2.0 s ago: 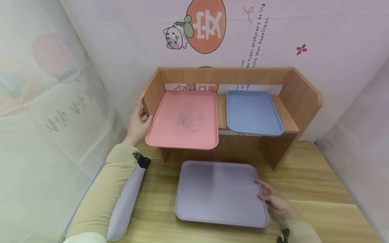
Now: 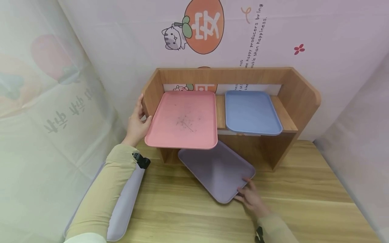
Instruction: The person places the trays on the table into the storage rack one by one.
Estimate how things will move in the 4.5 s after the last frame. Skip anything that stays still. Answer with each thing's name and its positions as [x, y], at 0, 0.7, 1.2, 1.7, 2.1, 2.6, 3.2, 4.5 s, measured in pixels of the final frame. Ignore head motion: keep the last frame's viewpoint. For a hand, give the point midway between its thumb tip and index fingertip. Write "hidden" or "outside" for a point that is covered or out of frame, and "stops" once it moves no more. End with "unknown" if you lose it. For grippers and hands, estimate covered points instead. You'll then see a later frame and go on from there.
darker purple tray: [217, 168] [216, 168] [215, 168] [212, 170] [205, 170] [199, 169] [192, 165] [187, 161]
right hand: [245, 185] [258, 177] [255, 176] [251, 184] [245, 188] [237, 189] [228, 186] [222, 179]

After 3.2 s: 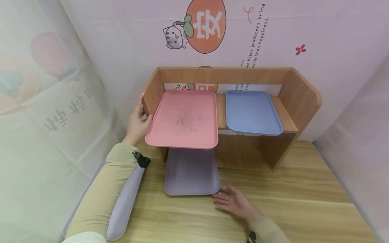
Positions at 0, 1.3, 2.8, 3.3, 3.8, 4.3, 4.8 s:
left hand: [152, 104] [152, 104] [152, 104] [152, 104] [152, 104] [140, 115] [115, 168]
right hand: [228, 186] [222, 179] unknown

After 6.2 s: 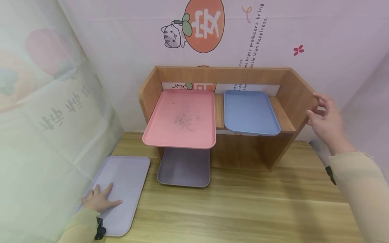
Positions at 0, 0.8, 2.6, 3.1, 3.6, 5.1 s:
light lavender tray: [118, 194] [127, 189] [127, 189] [126, 192] hidden [207, 186]
left hand: [120, 193] [130, 189] [106, 185] [105, 185] unknown

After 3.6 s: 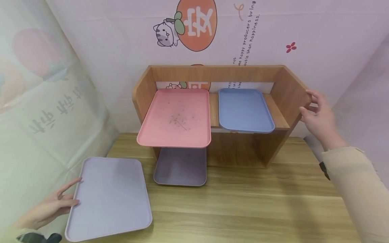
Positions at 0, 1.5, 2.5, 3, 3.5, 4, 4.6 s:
light lavender tray: hidden [203, 185] [246, 189] stops

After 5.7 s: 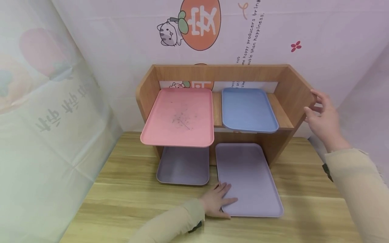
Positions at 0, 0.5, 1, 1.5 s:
light lavender tray: [246, 178] [244, 168] [243, 161] [243, 158]
left hand: [238, 208] [237, 196] [234, 185] [233, 181]

